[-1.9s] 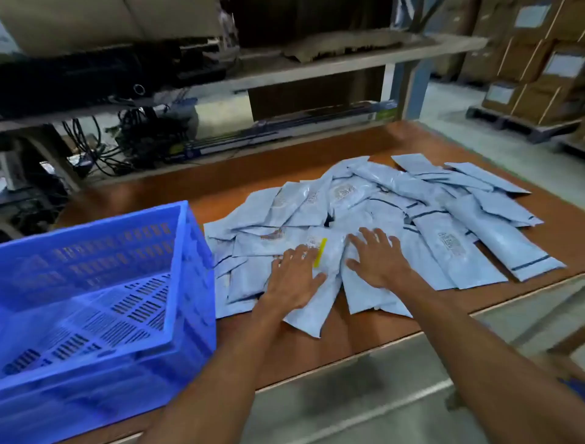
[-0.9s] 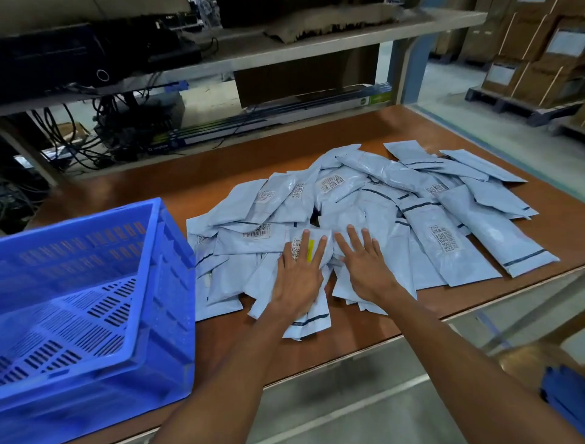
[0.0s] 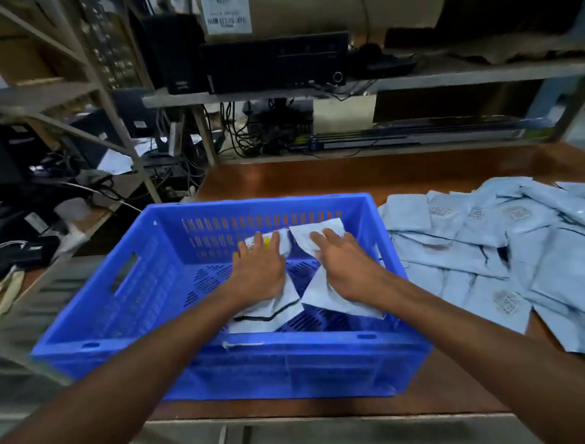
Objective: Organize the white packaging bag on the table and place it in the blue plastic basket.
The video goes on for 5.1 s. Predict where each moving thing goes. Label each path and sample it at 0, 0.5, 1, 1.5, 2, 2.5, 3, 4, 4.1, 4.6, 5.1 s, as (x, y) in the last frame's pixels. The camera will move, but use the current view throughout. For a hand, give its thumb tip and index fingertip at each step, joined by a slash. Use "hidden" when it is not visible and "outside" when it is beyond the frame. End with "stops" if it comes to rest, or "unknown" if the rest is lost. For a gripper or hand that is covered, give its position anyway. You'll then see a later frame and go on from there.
white bag with yellow mark: (265, 284) (287, 305) (295, 295) stops
plain white packaging bag: (334, 270) (341, 302) (336, 290) stops
white bag with QR label: (498, 304) (498, 304) (498, 304) (487, 304) (477, 313) (465, 330) (501, 273) (198, 307) (198, 308) (197, 294) (197, 294)
white bag with QR label: hidden hidden hidden (515, 329) (531, 343) (535, 345) (542, 256) (251, 302) (251, 303) (247, 291) (247, 291)
left hand: (283, 255)/(273, 230) (311, 308)/(302, 269) (385, 221)/(373, 193) (469, 307)/(469, 281) (479, 340)/(480, 300) (491, 335)/(471, 302) (514, 269)/(495, 226) (211, 318)/(211, 283) (208, 329)/(214, 283) (239, 273)/(238, 236) (478, 257)/(459, 232)
right hand: (328, 262)/(312, 235) (331, 328)/(329, 288) (441, 192)/(429, 189) (497, 328)/(491, 299) (522, 348)/(521, 313) (538, 350)/(519, 315) (552, 272)/(540, 236) (233, 315)/(234, 272) (243, 331)/(236, 277) (251, 263)/(248, 236) (525, 246)/(514, 239)

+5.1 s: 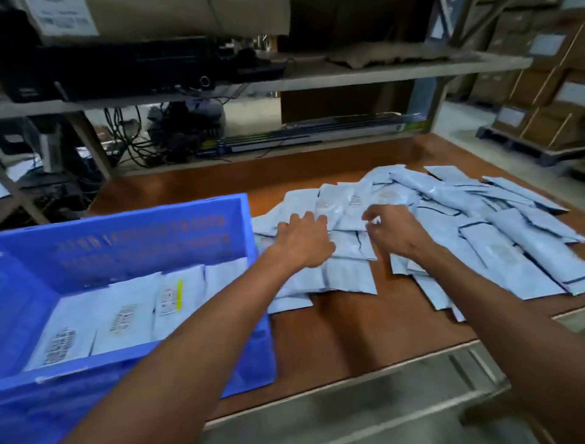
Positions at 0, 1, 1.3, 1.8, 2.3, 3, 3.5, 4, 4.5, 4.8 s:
plain white packaging bag: (302, 279) (313, 298) (310, 307) (313, 271) (115, 205) (176, 295) (176, 303) stops
white bag with black stripe: (437, 229) (402, 280) (398, 280) (397, 254) (180, 218) (225, 292) (218, 285) stops
plain white packaging bag: (297, 205) (297, 205) (297, 205) (297, 205) (297, 205) (297, 205) (297, 205) (297, 205) (300, 206) (309, 234)
white bag with QR label and stripe: (331, 203) (331, 203) (331, 203) (331, 203) (331, 203) (331, 203) (331, 203) (331, 203) (333, 204) (347, 227)
left hand: (331, 240)/(320, 220) (346, 300)/(321, 272) (335, 306)/(321, 282) (337, 277)/(324, 249) (102, 205)/(85, 170) (190, 313)/(187, 282) (196, 273)/(192, 250) (318, 225)/(308, 213) (311, 224)/(301, 214) (325, 254)/(317, 236)
right hand: (370, 225)/(365, 220) (378, 294)/(385, 267) (377, 303)/(382, 271) (382, 274)/(380, 238) (166, 220)/(166, 180) (219, 311)/(214, 275) (210, 284)/(218, 281) (357, 234)/(352, 225) (322, 237)/(323, 220) (371, 261)/(349, 245)

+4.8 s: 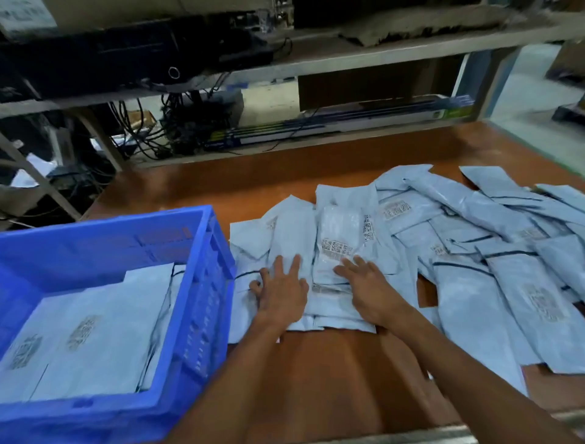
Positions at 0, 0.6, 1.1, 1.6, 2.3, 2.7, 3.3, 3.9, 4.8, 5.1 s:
plain white packaging bag: (291, 252) (296, 290) (215, 212) outside (23, 340) (25, 325) stops
white bag with QR label and stripe: (338, 245) (347, 291) (292, 214) (47, 300) (71, 334) (65, 325) stops
white bag with yellow mark: hidden hidden hidden (252, 291) (252, 291) (252, 291) (294, 281) (296, 288) (251, 230) (76, 203)
white bag with QR label: (373, 231) (373, 231) (373, 231) hidden hidden hidden (374, 251) (366, 259) (329, 200) (205, 147)
left hand: (303, 279)/(299, 255) (312, 303)/(298, 272) (230, 223)/(214, 182) outside/(3, 284) (15, 347)/(42, 308) (133, 237)/(138, 212) (304, 284)/(295, 261) (319, 284)/(301, 259) (257, 240)/(258, 197) (103, 198)/(94, 148)
right hand: (359, 292)/(336, 268) (332, 295)/(340, 265) (286, 223)/(283, 186) (43, 293)/(38, 261) (55, 348)/(82, 295) (134, 197)/(145, 180) (356, 289)/(366, 256) (358, 278)/(354, 255) (331, 224)/(329, 193) (192, 191)/(193, 148)

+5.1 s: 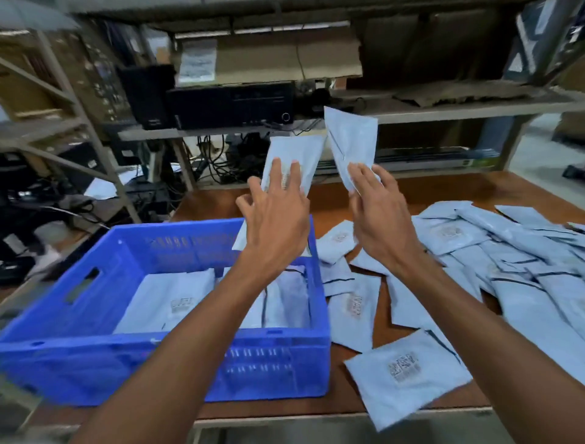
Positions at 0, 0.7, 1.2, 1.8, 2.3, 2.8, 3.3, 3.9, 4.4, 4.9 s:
white bag with yellow mark: (283, 192) (231, 297) (231, 308) (236, 301) stops
white bag with QR label: (355, 165) (277, 288) (281, 299) stops
white bag with QR label: (353, 309) (353, 309) (353, 309) (347, 311) (373, 330) (371, 338) (362, 231) (127, 289) (136, 311) (143, 310)
white bag with QR label and stripe: (407, 373) (407, 373) (407, 373) (406, 376) (458, 348) (446, 344) (415, 239) (183, 271) (190, 305) (184, 305)
left hand: (299, 191)/(295, 160) (244, 303)/(240, 277) (256, 294)/(245, 269) (406, 308)/(387, 288) (402, 342)/(379, 313) (390, 347)/(380, 328) (378, 233)/(371, 207) (132, 282)/(133, 290) (147, 326)/(158, 287) (195, 249)/(194, 229)
right hand: (354, 191)/(353, 164) (255, 312)/(272, 290) (260, 293)/(267, 271) (385, 360)/(399, 351) (458, 349)/(433, 319) (433, 347)/(439, 320) (418, 244)/(417, 221) (183, 279)/(188, 275) (171, 330)/(181, 284) (210, 239)/(210, 223)

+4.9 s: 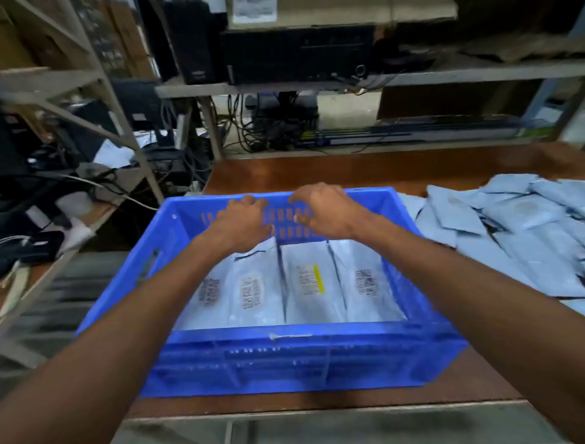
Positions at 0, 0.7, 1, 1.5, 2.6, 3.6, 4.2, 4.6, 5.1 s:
white bag with QR label and stripe: hidden (405, 253) (409, 258) (433, 297) (236, 228) (205, 284) stops
plain white packaging bag: (489, 256) (493, 262) (492, 261) (521, 312) (328, 222) (312, 280) stops
white bag with QR label: (411, 205) (411, 205) (411, 205) (411, 205) (411, 205) (411, 205) (418, 218) (409, 226) (421, 268)
white bag with QR label: (454, 210) (454, 210) (454, 210) (454, 210) (454, 210) (454, 210) (459, 216) (460, 220) (480, 261)
left hand: (271, 226)/(263, 203) (459, 267)/(430, 246) (460, 284)/(428, 263) (480, 295)/(442, 268) (260, 227)/(248, 210) (274, 227)/(269, 204) (443, 233)/(429, 212) (439, 255)/(416, 241) (448, 272)/(429, 250)
right hand: (294, 215)/(289, 196) (498, 264)/(493, 242) (479, 281)/(476, 262) (502, 302)/(506, 276) (319, 216)/(312, 193) (312, 210)/(317, 201) (501, 241)/(491, 230) (470, 252)/(463, 238) (483, 263)/(481, 244)

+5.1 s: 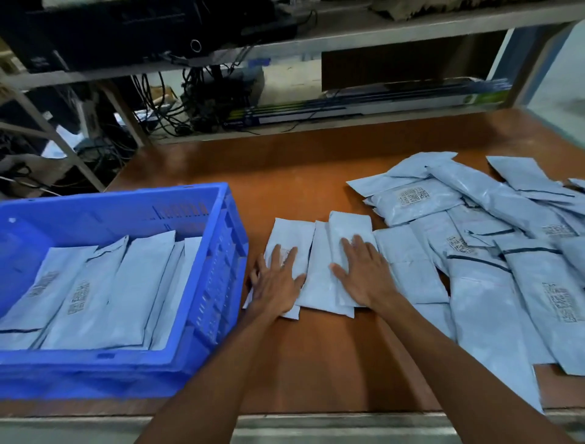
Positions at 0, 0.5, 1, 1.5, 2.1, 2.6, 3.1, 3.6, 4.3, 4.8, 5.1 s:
white bag with QR label: (283, 265) (282, 257) (119, 167) (65, 267) (61, 289) (57, 277) stops
white bag with QR label: (353, 256) (352, 252) (197, 156) (185, 257) (180, 288) (177, 289) (177, 289) (177, 289) (177, 289) (177, 289) hidden
plain white packaging bag: (324, 272) (324, 272) (324, 272) (324, 272) (324, 272) (334, 275) (315, 265) (299, 284) (254, 187) (83, 250) (110, 274)
plain white packaging bag: (411, 264) (411, 264) (411, 264) (411, 264) (411, 264) (408, 263) (380, 265) (354, 286) (330, 208) (181, 236) (226, 268)
left hand: (303, 271)/(292, 246) (288, 264)/(284, 236) (106, 180)/(106, 142) (39, 278)/(58, 262) (64, 273)/(61, 241) (335, 262)/(335, 249) (340, 301)/(329, 266) (324, 291)/(316, 260) (266, 198)/(258, 153) (73, 257)/(69, 223) (100, 277)/(98, 249)
right hand: (335, 262)/(346, 239) (350, 258)/(346, 240) (176, 164)/(180, 137) (156, 264)/(178, 249) (155, 281)/(168, 251) (392, 273)/(391, 261) (373, 294)/(382, 269) (339, 300)/(353, 265) (298, 228)/(303, 191) (113, 255)/(123, 231) (158, 283)/(179, 253)

